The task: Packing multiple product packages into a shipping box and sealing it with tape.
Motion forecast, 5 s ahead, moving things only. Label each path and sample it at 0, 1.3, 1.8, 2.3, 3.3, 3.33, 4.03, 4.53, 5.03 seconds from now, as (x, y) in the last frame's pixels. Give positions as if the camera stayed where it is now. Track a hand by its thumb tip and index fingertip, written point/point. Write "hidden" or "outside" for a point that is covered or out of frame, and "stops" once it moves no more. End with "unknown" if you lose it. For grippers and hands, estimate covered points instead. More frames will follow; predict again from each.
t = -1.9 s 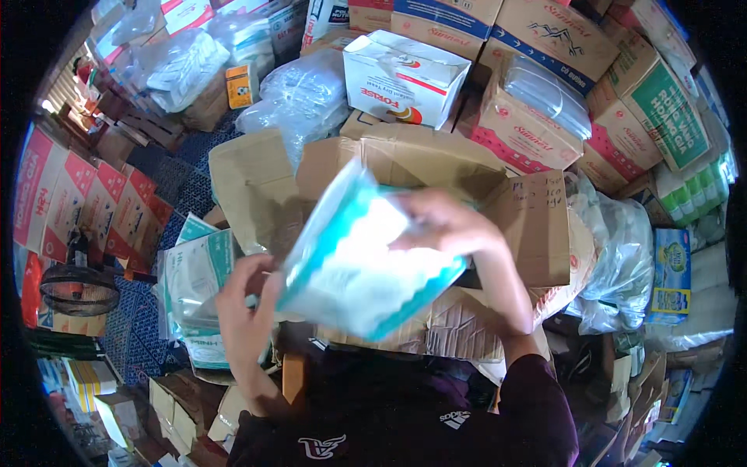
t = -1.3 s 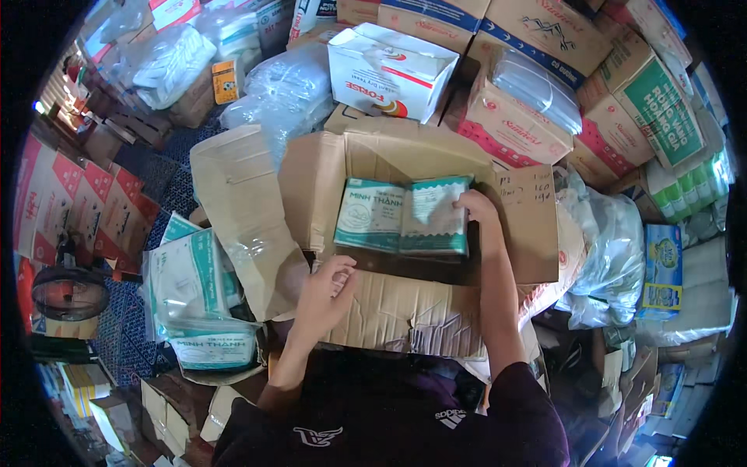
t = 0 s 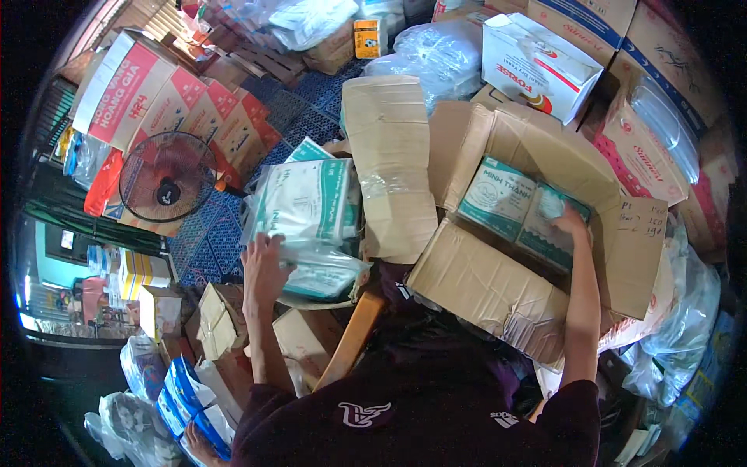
teal and white plastic packet: (301, 210) (538, 171) (517, 187) (505, 187) (521, 190) stops
teal and white plastic packet: hidden (289, 205) (289, 205) (289, 205) (293, 199) (295, 198) (567, 176) (557, 223) (556, 221)
left hand: (295, 272)/(281, 246) (517, 146)/(510, 112) (498, 213)/(516, 184) (497, 223)/(506, 196) (261, 202)/(243, 210) (257, 193)/(239, 202) (506, 120)/(500, 115) (469, 198)/(467, 192) (472, 209)/(471, 204)
right hand: (548, 220)/(563, 193) (524, 202)/(523, 206) (519, 211)/(526, 199) (525, 219)/(520, 202) (525, 214)/(523, 201) (524, 216)/(521, 203) (592, 174)/(592, 152) (565, 219)/(586, 199) (541, 229)/(557, 199)

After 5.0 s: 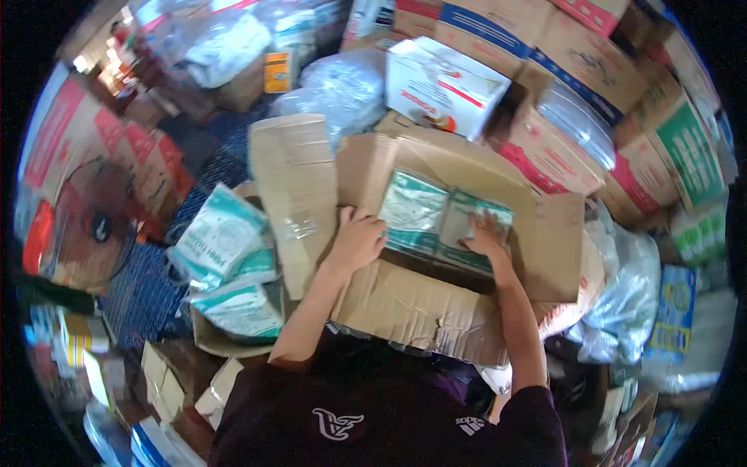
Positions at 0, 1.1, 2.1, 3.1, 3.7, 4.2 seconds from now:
teal and white plastic packet: (218, 237) (217, 238) (382, 203) (440, 240) (424, 225) (422, 208)
left hand: (386, 237)/(385, 233) (202, 247)/(172, 259) (339, 210)/(306, 186) (380, 240)/(368, 224) (391, 249)/(383, 235) (390, 250)/(384, 239)

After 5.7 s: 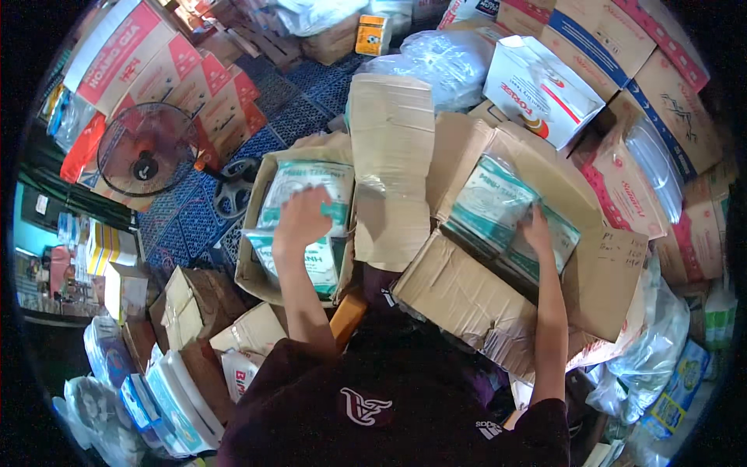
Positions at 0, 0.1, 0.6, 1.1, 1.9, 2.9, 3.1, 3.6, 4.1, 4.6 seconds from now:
teal and white plastic packet: (303, 263) (300, 260) (312, 256) (369, 213) (591, 176) (550, 243) stops
left hand: (325, 217)/(321, 203) (319, 238)/(318, 229) (288, 243)/(282, 232) (267, 221)/(253, 207) (380, 198)/(372, 164) (430, 202)/(431, 182) (423, 208)/(426, 189) (436, 213)/(440, 197) (437, 214)/(442, 200) (444, 218)/(447, 205)
right hand: (518, 221)/(535, 202) (518, 221)/(533, 201) (519, 228)/(527, 210) (439, 287)/(476, 199) (568, 206)/(590, 187) (565, 233)/(568, 240) (554, 233)/(570, 230) (537, 222)/(568, 222) (548, 223)/(576, 226) (555, 227)/(575, 235)

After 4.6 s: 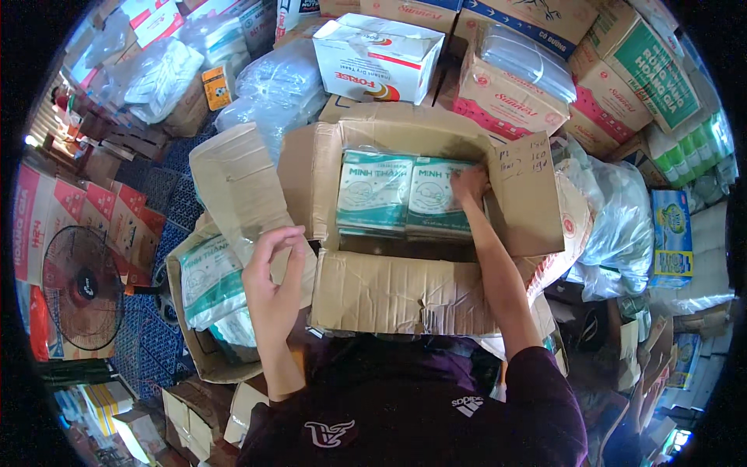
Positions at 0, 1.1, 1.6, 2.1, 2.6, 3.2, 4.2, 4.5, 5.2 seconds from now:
left hand: (300, 246)/(297, 233) (315, 250)/(313, 240) unknown
right hand: (453, 173)/(478, 168) (425, 193)/(447, 165) (421, 231)/(410, 193) (437, 182)/(456, 161) (361, 191)/(373, 158) (354, 201)/(359, 167) (365, 191)/(377, 159) (347, 196)/(355, 163) (367, 226)/(363, 180)

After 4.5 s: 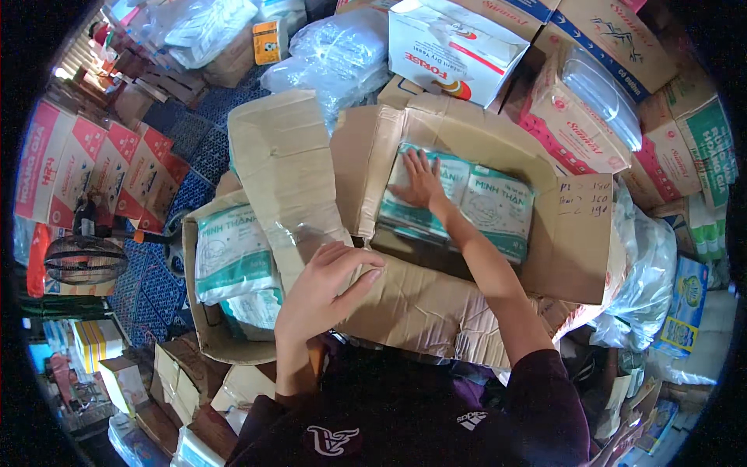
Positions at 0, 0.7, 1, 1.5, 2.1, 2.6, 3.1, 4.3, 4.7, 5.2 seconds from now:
teal and white plastic packet: (233, 252) (233, 252) (233, 252) (240, 245) (193, 195) (459, 186) (495, 209) (501, 206) stops
teal and white plastic packet: hidden hidden hidden hidden hidden (237, 262) (237, 262) (237, 262) (239, 251) (143, 274)
left hand: (372, 277)/(376, 265) (359, 275)/(359, 264) (293, 249)/(289, 238) (214, 263)/(208, 272) (179, 296)/(145, 285) (412, 260)/(403, 235) (408, 259)/(407, 252) (229, 232)/(221, 232) (218, 262)/(214, 283) (133, 336)/(117, 319)
right hand: (391, 189)/(405, 155) (406, 225)/(411, 176) (414, 218)/(412, 181) (436, 204)/(432, 181) (452, 173)/(442, 162) (487, 181)/(486, 174) (519, 193)/(538, 188) (472, 211)/(500, 178) (467, 209)/(495, 177) (474, 194)/(495, 178)

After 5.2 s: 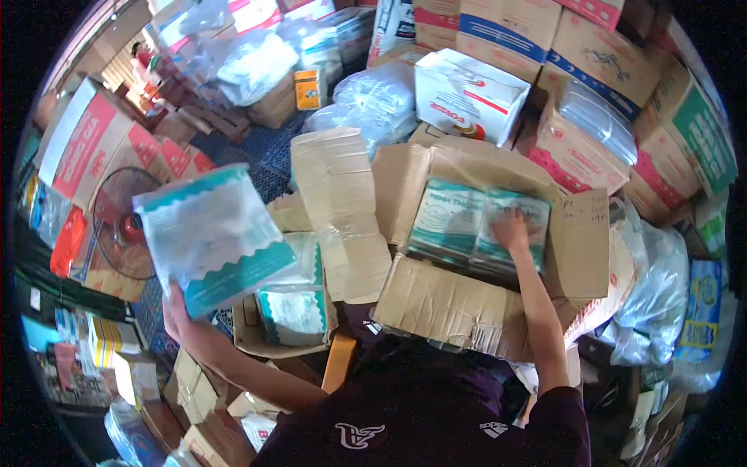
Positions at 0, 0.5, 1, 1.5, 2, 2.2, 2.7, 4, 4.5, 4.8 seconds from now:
teal and white plastic packet: (216, 239) (452, 208) (443, 205) (444, 211) (448, 215) (447, 216) (446, 221) (446, 213) stops
left hand: (185, 295)/(170, 282) (405, 226)/(403, 217) (428, 230)/(414, 203) (428, 223)/(413, 207) (437, 220)/(429, 196) (444, 231)/(424, 200) (446, 247)/(433, 199) (435, 239)/(470, 214) (475, 245)/(479, 225) (447, 285)/(443, 283)
right hand: (489, 222)/(508, 207) (500, 209)/(473, 205) (483, 216)/(486, 206) (474, 220)/(477, 208) (476, 225)/(478, 215) (478, 222)/(479, 214) (477, 227)/(478, 219) (468, 274)/(471, 276) (472, 285)/(477, 285) (472, 287)/(476, 288)

